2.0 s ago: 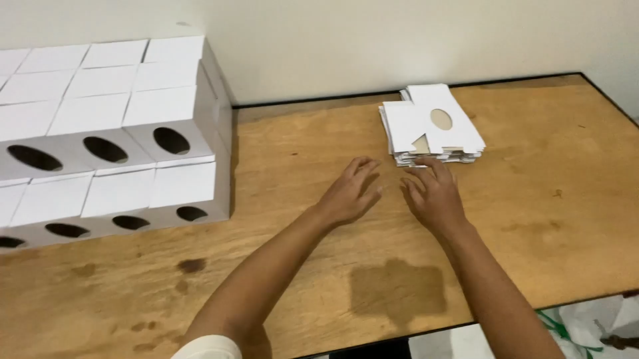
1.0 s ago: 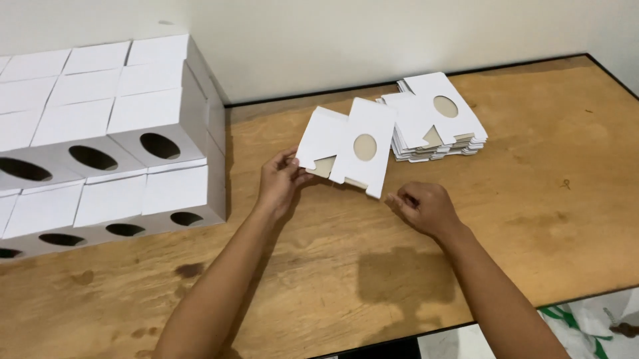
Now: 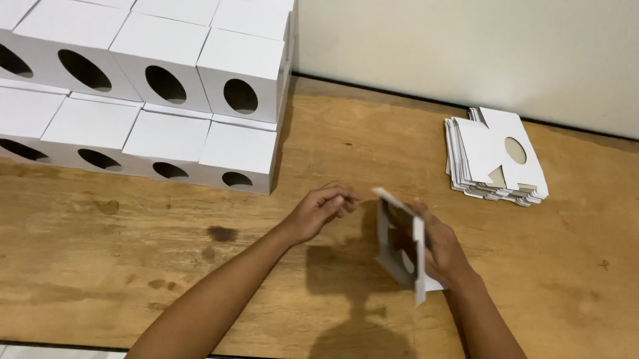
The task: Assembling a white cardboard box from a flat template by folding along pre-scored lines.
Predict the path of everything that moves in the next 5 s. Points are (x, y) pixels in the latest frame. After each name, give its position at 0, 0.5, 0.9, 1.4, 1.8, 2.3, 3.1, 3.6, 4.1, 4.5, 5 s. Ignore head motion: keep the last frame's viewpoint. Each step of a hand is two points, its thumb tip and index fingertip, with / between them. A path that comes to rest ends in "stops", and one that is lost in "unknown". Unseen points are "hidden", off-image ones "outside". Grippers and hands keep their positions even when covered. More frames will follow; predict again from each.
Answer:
white cardboard box template with oval window: (401, 244) (393, 239) (373, 209) (371, 212) (371, 214) (372, 217) (360, 229) (361, 230) (369, 222) (406, 216) (406, 209)
left hand: (344, 197)/(357, 197) (376, 256)/(380, 228) (351, 206)/(333, 169) (361, 212)/(360, 190) (357, 244)/(363, 207) (349, 205)/(350, 191) (356, 212)/(353, 187) (349, 205)/(353, 186) (346, 238)/(348, 187) (379, 257)/(370, 196) (370, 228)/(370, 207)
right hand: (415, 243)/(415, 202) (421, 227)/(440, 196) (409, 226)/(416, 200) (394, 226)/(400, 205) (392, 227)/(399, 206) (398, 227)/(412, 198) (390, 236)/(397, 206) (393, 230)/(398, 201) (389, 223)/(395, 208) (421, 216)/(414, 205) (415, 217)/(423, 189)

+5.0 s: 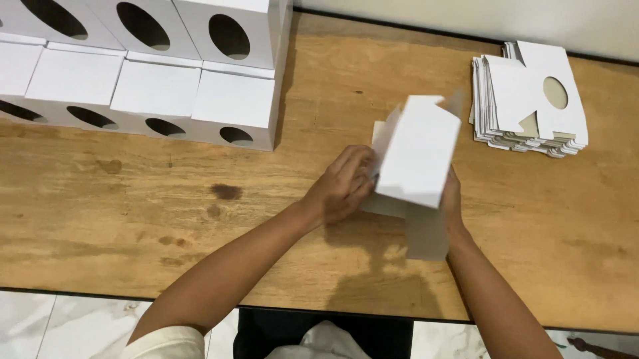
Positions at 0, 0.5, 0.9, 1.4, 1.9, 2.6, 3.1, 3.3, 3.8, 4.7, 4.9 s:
white cardboard box template with oval window: (414, 162) (367, 152) (383, 166) (395, 169) (387, 173) (385, 167) (419, 164) (442, 165) (436, 129) (439, 144) (440, 146)
left hand: (374, 182)/(375, 159) (364, 177)/(356, 130) (350, 183)/(367, 129) (351, 178)/(362, 132) (348, 164)/(331, 150) (351, 159)/(341, 146) (375, 155)/(362, 151) (462, 164)/(456, 137) (409, 100)/(409, 107) (394, 97)/(423, 116) (381, 100)/(425, 117)
right hand: (425, 169)/(435, 138) (387, 190)/(415, 146) (400, 179)/(422, 153) (442, 164)/(431, 164) (444, 165)/(436, 157) (433, 166)/(448, 143) (465, 154)/(469, 141) (474, 151)/(468, 141) (484, 107)/(474, 110) (505, 127)/(496, 139) (499, 129)/(488, 140)

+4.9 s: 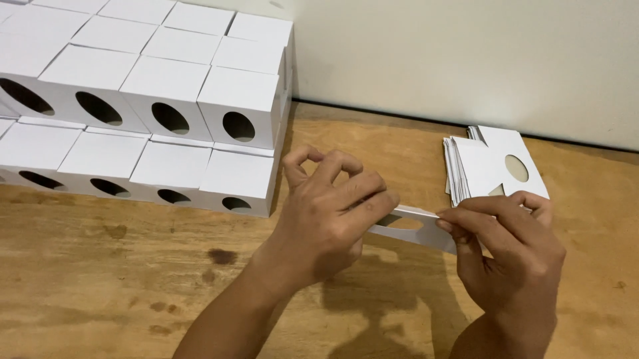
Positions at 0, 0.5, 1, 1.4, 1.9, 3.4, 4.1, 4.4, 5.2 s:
white cardboard box template with oval window: (407, 224) (414, 212) (405, 205) (416, 195) (447, 140) (411, 182) (421, 176) (441, 153) (407, 196)
left hand: (358, 189)/(391, 203) (376, 188)/(394, 206) (379, 181)/(384, 192) (385, 176)/(367, 151) (351, 151)/(357, 141) (370, 193)/(390, 208) (377, 183)/(364, 173) (361, 149)/(357, 135) (396, 196)/(398, 193)
right hand: (454, 211)/(447, 219) (447, 207)/(450, 211) (458, 203)/(450, 207) (486, 186)/(489, 190) (489, 187)/(502, 183) (442, 196)/(441, 203) (502, 181)/(514, 181) (512, 180)/(532, 175) (447, 188)/(438, 202)

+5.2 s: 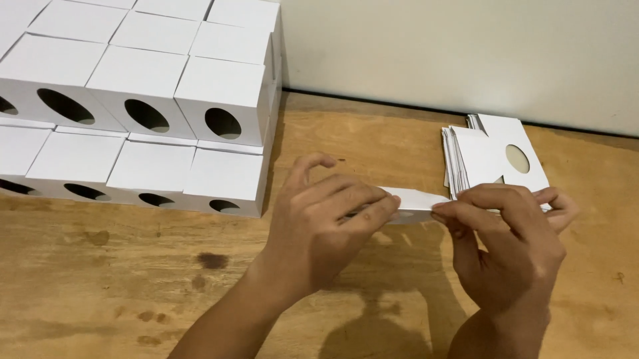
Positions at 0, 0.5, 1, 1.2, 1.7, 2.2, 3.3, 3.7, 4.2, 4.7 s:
white cardboard box template with oval window: (407, 204) (399, 182) (401, 195) (408, 200) (408, 200) (405, 199) (422, 210) (407, 198) (442, 194) (418, 226)
left hand: (395, 204)/(397, 202) (344, 191)/(365, 205) (354, 198)/(378, 212) (388, 208)/(384, 212) (387, 206)/(397, 229) (393, 215)/(397, 233) (418, 251)/(382, 112) (429, 260)/(341, 105) (419, 298)/(357, 111) (387, 245)/(406, 232)
right hand: (451, 194)/(441, 210) (480, 190)/(482, 205) (462, 203)/(469, 210) (473, 193)/(465, 219) (459, 200)/(449, 220) (440, 212)/(422, 232) (478, 232)/(461, 170) (404, 283)/(406, 242) (424, 277)/(509, 155) (422, 254)/(493, 155)

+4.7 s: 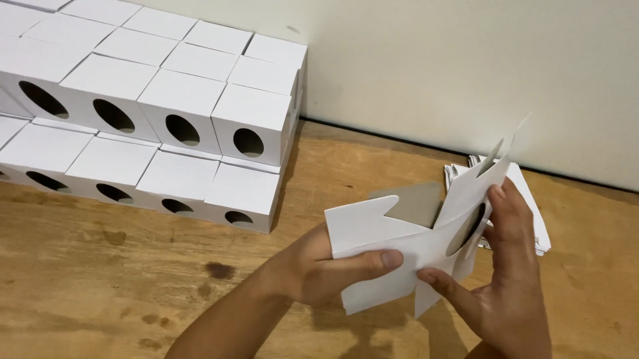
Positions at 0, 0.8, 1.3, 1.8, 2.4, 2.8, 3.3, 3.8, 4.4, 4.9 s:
white cardboard box template with oval window: (424, 244) (458, 218) (419, 240) (424, 216) (442, 215) (470, 182) (431, 234) (415, 234) (413, 229) (424, 195)
left hand: (397, 255)/(413, 248) (399, 209)/(350, 158) (423, 225)/(413, 229) (411, 224)/(396, 216) (408, 211)/(386, 169) (390, 186)/(380, 153) (411, 230)/(406, 217) (412, 241)/(405, 229) (413, 223)/(401, 224) (388, 216)/(379, 211)
right hand: (425, 274)/(491, 188) (539, 245)/(602, 232) (444, 241)/(429, 229) (494, 223)/(482, 237) (505, 222)/(506, 224) (529, 229)/(548, 234) (500, 235)/(525, 221) (456, 234)/(460, 235) (447, 225)/(451, 235) (494, 211)/(501, 216)

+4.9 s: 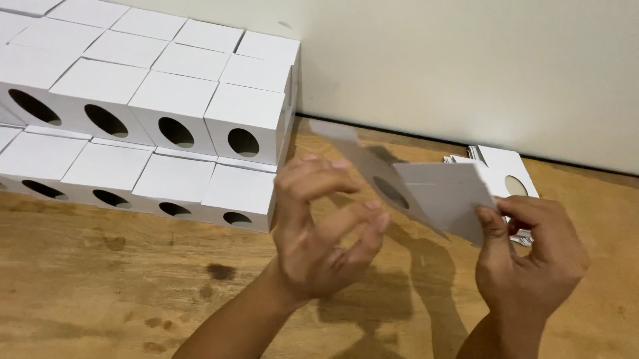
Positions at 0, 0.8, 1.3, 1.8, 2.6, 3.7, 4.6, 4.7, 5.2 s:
white cardboard box template with oval window: (419, 189) (410, 200) (467, 185) (416, 170) (379, 159) (408, 199) (392, 173) (401, 174) (404, 183)
left hand: (380, 214)/(370, 210) (408, 265)/(405, 149) (432, 262)/(430, 222) (415, 262)/(409, 206) (404, 225)/(392, 182) (417, 243)/(361, 243) (391, 195)/(359, 226) (395, 205)/(374, 227) (365, 194)/(354, 215)
right hand: (491, 203)/(498, 207) (396, 260)/(397, 190) (438, 286)/(468, 187) (464, 266)/(468, 178) (469, 216)/(469, 199) (510, 208)/(499, 197) (437, 246)/(483, 211) (445, 235)/(482, 206) (435, 250)/(450, 252)

